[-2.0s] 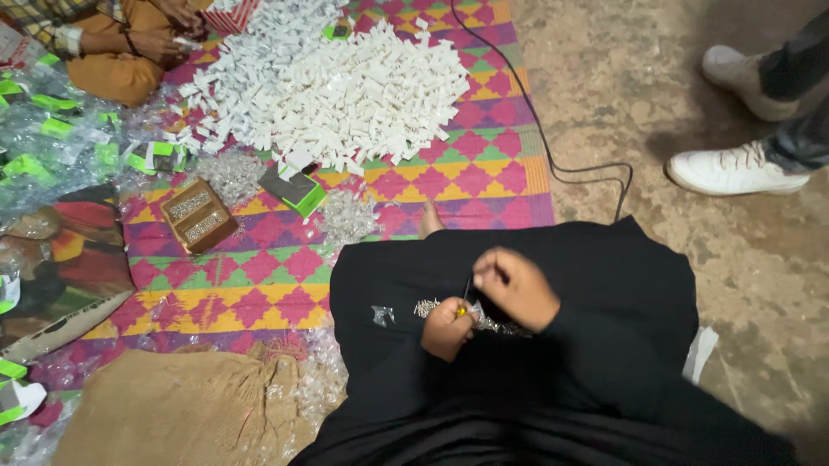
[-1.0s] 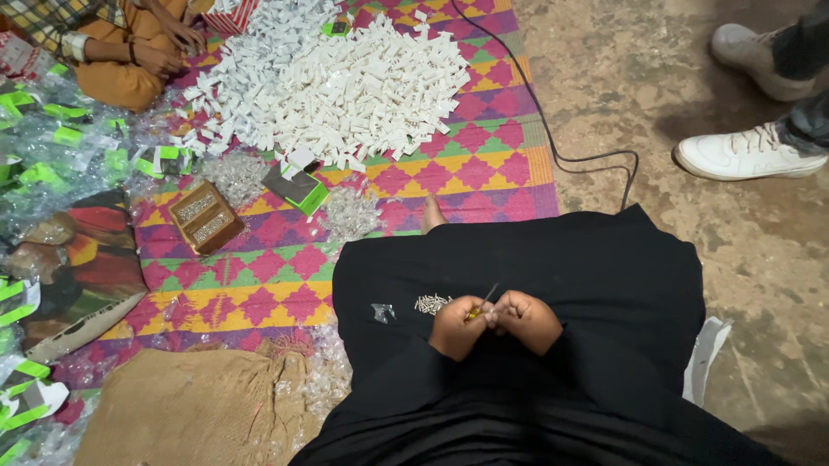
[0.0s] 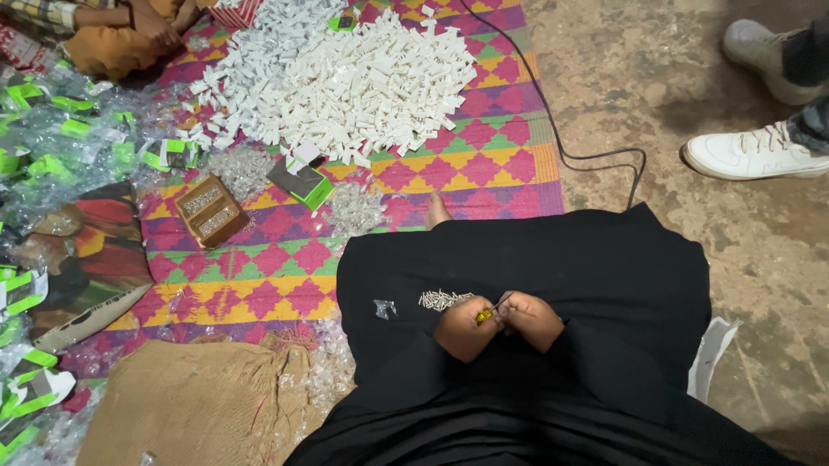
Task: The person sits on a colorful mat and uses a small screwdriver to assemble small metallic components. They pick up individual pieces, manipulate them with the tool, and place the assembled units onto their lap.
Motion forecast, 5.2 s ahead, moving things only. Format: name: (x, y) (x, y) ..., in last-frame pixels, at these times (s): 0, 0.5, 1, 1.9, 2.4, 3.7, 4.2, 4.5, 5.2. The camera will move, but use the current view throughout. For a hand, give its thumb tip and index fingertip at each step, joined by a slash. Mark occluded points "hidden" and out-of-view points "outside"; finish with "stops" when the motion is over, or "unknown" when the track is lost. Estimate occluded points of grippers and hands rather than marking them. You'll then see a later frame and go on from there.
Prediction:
small yellow-handled screwdriver: (490, 311) (482, 301) (492, 307) (492, 301) (460, 285) (479, 301) (477, 301) (484, 304) (451, 285)
small clear plastic component: (499, 317) (494, 313) (508, 295) (497, 301) (476, 342) (492, 319) (493, 313) (495, 311) (467, 288)
left hand: (501, 316)/(491, 318) (488, 309)/(486, 308) (497, 312)/(498, 296) (493, 310)/(491, 300) (465, 288)/(463, 283) (476, 306)/(471, 305) (478, 310)/(478, 306) (493, 310)/(492, 304) (460, 287)/(458, 285)
right hand: (502, 309)/(497, 318) (498, 309)/(493, 315) (517, 290)/(511, 293) (498, 298)/(495, 284) (485, 345)/(492, 343) (498, 329)/(502, 332) (506, 309)/(500, 310) (501, 314)/(502, 315) (507, 319)/(500, 308)

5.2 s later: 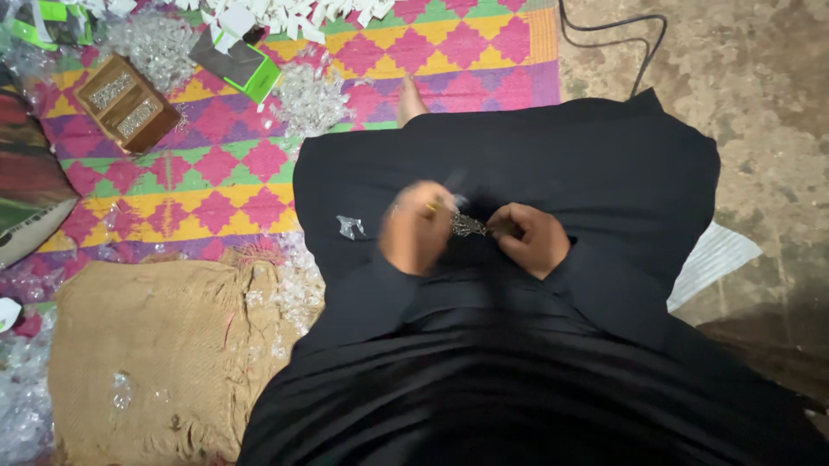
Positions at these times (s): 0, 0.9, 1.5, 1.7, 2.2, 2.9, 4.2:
small yellow-handled screwdriver: (438, 201) (360, 212) (473, 221) (437, 197) (453, 220) (462, 206) (495, 232)
small clear plastic component: (351, 228) hidden hidden hidden hidden (483, 224) hidden
left hand: (449, 203)/(447, 201) (363, 225)/(357, 207) (459, 216)/(457, 216) (430, 207)/(429, 202) (443, 218)/(439, 218) (479, 217)/(475, 214) (492, 237)/(481, 234)
right hand: (499, 234)/(492, 222) (502, 266)/(484, 248) (507, 286)/(478, 265) (507, 288)/(478, 265) (511, 289)/(476, 275) (495, 232)/(493, 223) (496, 231)/(496, 238)

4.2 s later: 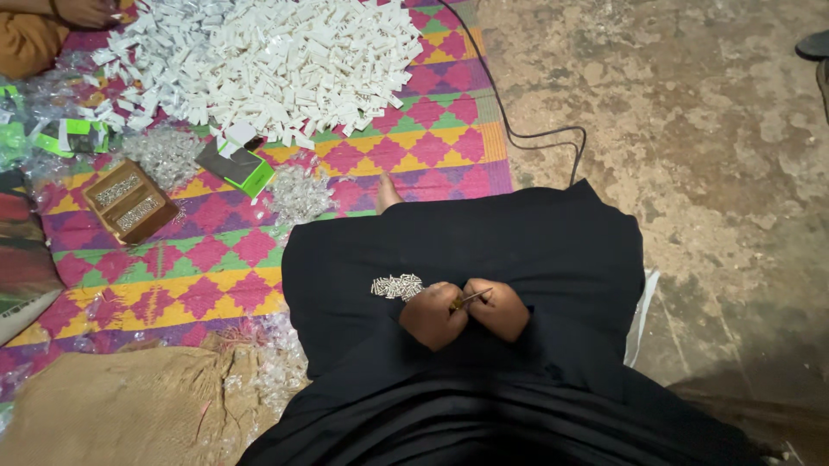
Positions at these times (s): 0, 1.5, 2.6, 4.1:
small yellow-handled screwdriver: (465, 300) (451, 285) (451, 284) (451, 291)
small clear plastic component: hidden (469, 272) (456, 294) (456, 300)
left hand: (463, 305)/(453, 303) (450, 292)/(451, 281) (450, 289)/(444, 282) (443, 297)/(437, 295)
right hand: (467, 301)/(468, 308) (481, 264)/(469, 263) (462, 285)/(457, 288) (464, 308)/(474, 315)

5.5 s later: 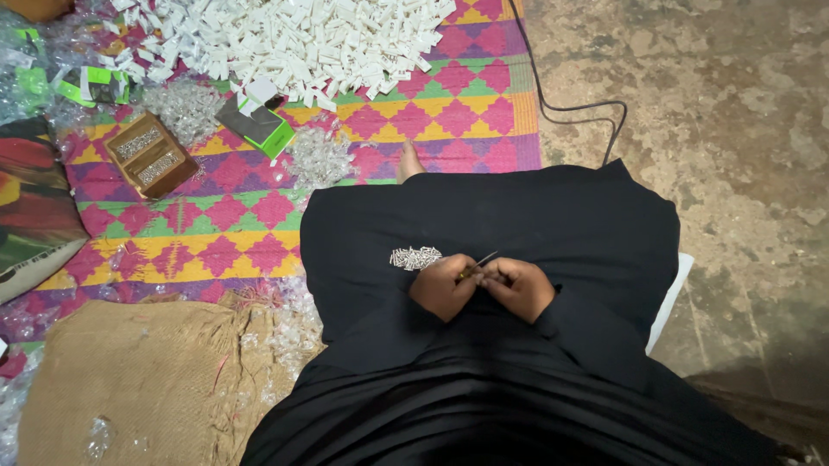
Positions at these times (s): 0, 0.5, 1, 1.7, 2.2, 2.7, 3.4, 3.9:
small yellow-handled screwdriver: (473, 268) (460, 261) (460, 261) (367, 227) (412, 246) (379, 235) (330, 220) (428, 252)
small clear plastic component: hidden hidden hidden hidden (522, 277) (497, 280) hidden hidden
left hand: (479, 274)/(475, 268) (468, 269)/(472, 270) (474, 269)/(473, 272) (360, 235)/(358, 233) (404, 254)/(406, 243) (491, 283)/(499, 265) (319, 230)/(319, 223) (418, 257)/(416, 255)
right hand: (483, 281)/(482, 280) (489, 274)/(488, 278) (485, 277)/(481, 280) (508, 266)/(501, 257) (526, 286)/(523, 271) (502, 282)/(498, 283) (483, 314)/(459, 289) (479, 340)/(446, 322)

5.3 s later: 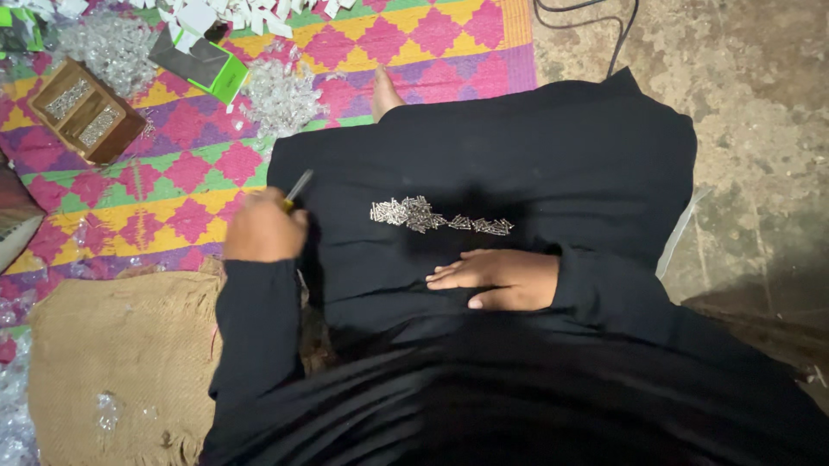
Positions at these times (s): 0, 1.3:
small yellow-handled screwdriver: (293, 195) (363, 191)
left hand: (297, 210)/(284, 203) (360, 202)/(355, 193)
right hand: (471, 306)/(432, 284) (477, 325)/(428, 289)

